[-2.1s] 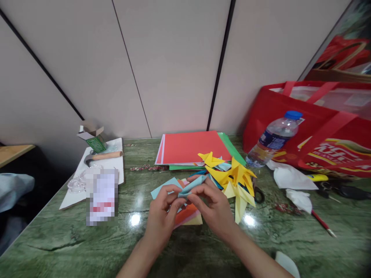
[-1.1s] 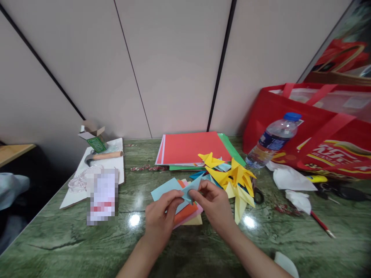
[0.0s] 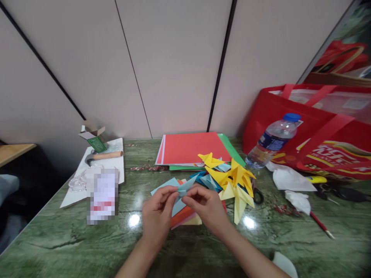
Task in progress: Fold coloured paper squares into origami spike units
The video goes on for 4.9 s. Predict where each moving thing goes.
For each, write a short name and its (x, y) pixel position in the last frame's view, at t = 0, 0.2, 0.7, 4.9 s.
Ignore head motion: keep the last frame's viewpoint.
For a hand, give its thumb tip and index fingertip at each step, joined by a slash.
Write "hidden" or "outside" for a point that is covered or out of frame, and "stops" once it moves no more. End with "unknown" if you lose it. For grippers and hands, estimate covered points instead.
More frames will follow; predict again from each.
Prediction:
light blue origami spike unit: (185, 188) (186, 188) (185, 191) (173, 181)
left hand: (177, 194)/(177, 191) (178, 194)/(178, 187) (177, 193)/(177, 191) (169, 187)/(167, 187)
right hand: (183, 198)/(185, 201) (182, 199)/(185, 203) (181, 201)/(188, 204) (216, 212)/(211, 205)

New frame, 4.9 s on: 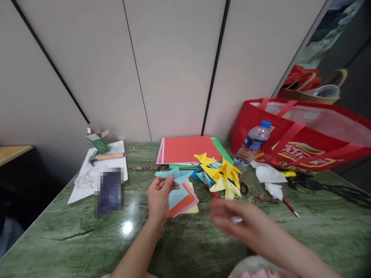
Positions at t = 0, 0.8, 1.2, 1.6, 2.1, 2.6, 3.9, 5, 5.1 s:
light blue origami spike unit: (174, 176) (185, 180) (181, 189) (186, 195) (188, 181) (207, 162) (210, 159) stops
light blue paper square: (177, 196) (177, 196) (177, 196) (177, 196) (177, 196) (177, 196) (175, 191) (185, 180) (187, 178)
left hand: (173, 177)/(171, 179) (181, 181)/(180, 187) (186, 195)/(183, 183) (187, 188)/(183, 197) (165, 175)/(166, 181) (149, 174)/(143, 184) (167, 177)/(164, 181) (163, 168)/(173, 170) (165, 170)/(175, 169)
right hand: (211, 195)/(207, 190) (188, 184)/(189, 186) (190, 193)/(188, 195) (190, 199)/(191, 201) (193, 182)/(196, 187) (218, 159)/(225, 151) (200, 186)/(195, 175) (190, 182)/(194, 188) (192, 180)/(195, 185)

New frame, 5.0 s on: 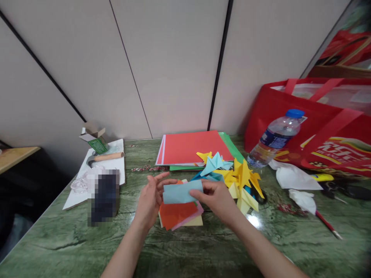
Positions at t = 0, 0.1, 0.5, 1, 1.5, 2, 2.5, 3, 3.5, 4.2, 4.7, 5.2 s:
light blue paper square: (182, 192) (185, 189) (187, 189) (185, 193) (184, 192) (184, 193) (185, 195) (186, 195) (186, 194) (187, 194) (189, 198) (192, 207)
left hand: (155, 175)/(170, 175) (157, 179)/(173, 174) (183, 197)/(176, 175) (183, 195)/(177, 182) (182, 194)/(176, 184) (183, 195)/(178, 185) (178, 188)/(180, 184) (181, 191)/(180, 185) (180, 191)/(180, 185) (179, 191)/(179, 186) (182, 193)/(182, 189) (185, 199)/(185, 195)
right hand: (191, 191)/(195, 199) (193, 189)/(197, 195) (193, 190)/(193, 180) (192, 191)/(190, 180) (191, 191)/(192, 180) (191, 191)/(190, 181) (192, 189)/(191, 186) (192, 188)/(191, 185) (193, 188)/(192, 181) (192, 187)/(193, 186) (192, 190)/(191, 189) (198, 200)/(192, 201)

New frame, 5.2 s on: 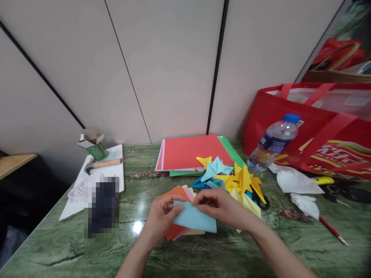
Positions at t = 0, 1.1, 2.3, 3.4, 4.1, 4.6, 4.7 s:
light blue paper square: (194, 217) (196, 223) (188, 201) (188, 209) (187, 207) (187, 203) (188, 202)
left hand: (186, 207)/(186, 203) (190, 211)/(187, 200) (188, 200)/(189, 198) (178, 196)/(177, 197) (182, 198)/(186, 204) (189, 202)/(188, 209) (191, 202)/(191, 207)
right hand: (199, 207)/(193, 209) (208, 219)/(190, 216) (197, 202)/(187, 193) (200, 208)/(187, 203) (198, 207)/(187, 199) (198, 204)/(188, 196) (199, 203)/(189, 195)

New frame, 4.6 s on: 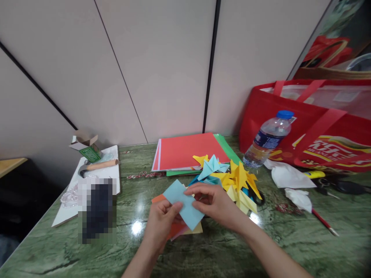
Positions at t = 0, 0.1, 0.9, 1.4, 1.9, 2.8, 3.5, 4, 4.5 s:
light blue paper square: (184, 204) (185, 202) (171, 194) (171, 197) (172, 197) (174, 194) (174, 192) (174, 197) (184, 205)
left hand: (186, 202)/(185, 209) (187, 203)/(188, 207) (180, 199)/(180, 199) (186, 203)/(183, 198) (188, 203)/(185, 204) (190, 204)/(189, 202) (193, 208)/(190, 200) (189, 204)/(187, 207) (199, 215)/(195, 218)
right hand: (195, 204)/(184, 197) (196, 203)/(186, 195) (189, 199)/(186, 186) (189, 199)/(189, 193) (189, 200)/(190, 193) (189, 200)/(191, 195) (191, 197)/(193, 193) (190, 198)/(191, 196) (186, 199)/(190, 206)

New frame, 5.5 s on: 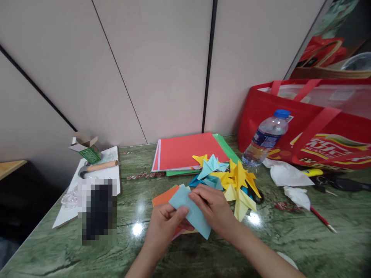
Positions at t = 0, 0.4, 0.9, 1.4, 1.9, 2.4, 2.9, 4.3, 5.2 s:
light blue paper square: (190, 211) (190, 211) (194, 214) (198, 217) (198, 222) (186, 193) (182, 191) (185, 198) (173, 198)
left hand: (191, 209)/(192, 219) (184, 203)/(186, 213) (187, 210)/(187, 216) (189, 218)/(193, 195) (190, 225)/(198, 219) (181, 204)/(185, 196) (179, 202)/(180, 192) (179, 206)/(180, 192) (178, 199)/(167, 181)
right hand: (190, 194)/(190, 206) (190, 195)/(190, 204) (189, 195)/(194, 208) (191, 200)/(192, 208) (189, 208)/(189, 212) (186, 203)/(194, 171) (191, 200)/(194, 172) (194, 196)/(190, 181) (179, 228)/(172, 198)

